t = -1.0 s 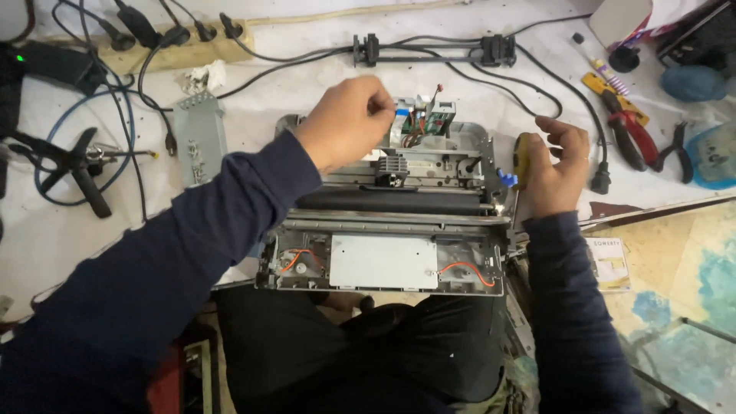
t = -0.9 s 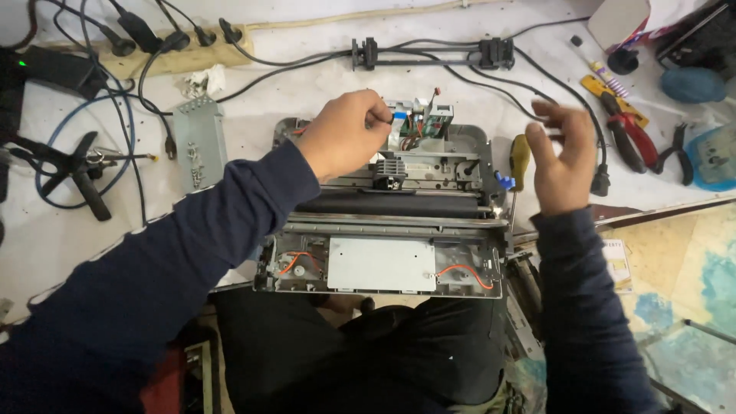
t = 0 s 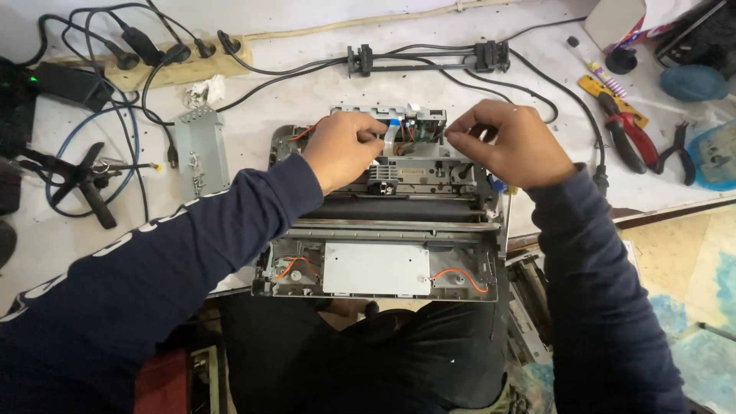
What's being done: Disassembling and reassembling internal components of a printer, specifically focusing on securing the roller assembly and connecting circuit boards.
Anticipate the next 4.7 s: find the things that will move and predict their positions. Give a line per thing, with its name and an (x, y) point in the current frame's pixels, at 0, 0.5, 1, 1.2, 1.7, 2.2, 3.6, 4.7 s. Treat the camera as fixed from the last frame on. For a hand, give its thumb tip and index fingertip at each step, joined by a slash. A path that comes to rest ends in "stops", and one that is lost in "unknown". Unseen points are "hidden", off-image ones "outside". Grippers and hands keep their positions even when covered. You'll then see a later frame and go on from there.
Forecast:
white ribbon cable with blue tip: (391, 135) (390, 141) (391, 137) (392, 140) (397, 149) (395, 139) stops
thin orange wires with white connector: (440, 136) (425, 141) (410, 145) (412, 145) (417, 146) (430, 141) (423, 145) (417, 147)
left hand: (379, 144)/(384, 130) (383, 141)/(383, 129) (387, 147)/(385, 136) (389, 147)/(386, 138) (389, 144)/(394, 134) (389, 138)/(392, 143) (391, 131)/(383, 147) (392, 126)/(380, 149)
right hand: (453, 141)/(453, 133) (401, 133)/(412, 124) (413, 132)/(423, 124) (399, 136)/(413, 129) (424, 142)/(433, 138) (436, 142)/(440, 136) (431, 140)/(443, 141) (420, 149)/(436, 147)

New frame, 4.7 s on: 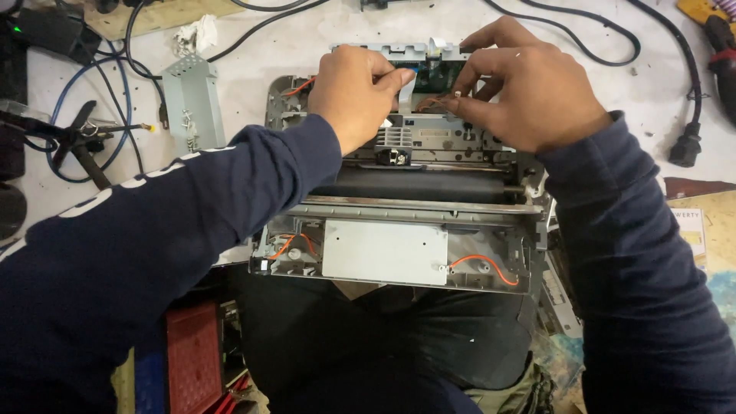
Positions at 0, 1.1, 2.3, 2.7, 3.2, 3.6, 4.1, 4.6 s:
left hand: (409, 74)/(394, 105) (376, 53)/(376, 41) (437, 92)/(440, 95) (420, 95)/(407, 115) (424, 96)/(418, 116) (422, 94)/(424, 108) (413, 87)/(409, 106) (424, 91)/(426, 103)
right hand: (443, 105)/(464, 101) (455, 98)/(464, 93) (469, 94)/(460, 58) (445, 101)/(444, 81) (430, 108)/(443, 88) (432, 101)/(445, 86) (456, 103)/(464, 94) (438, 92)/(451, 83)

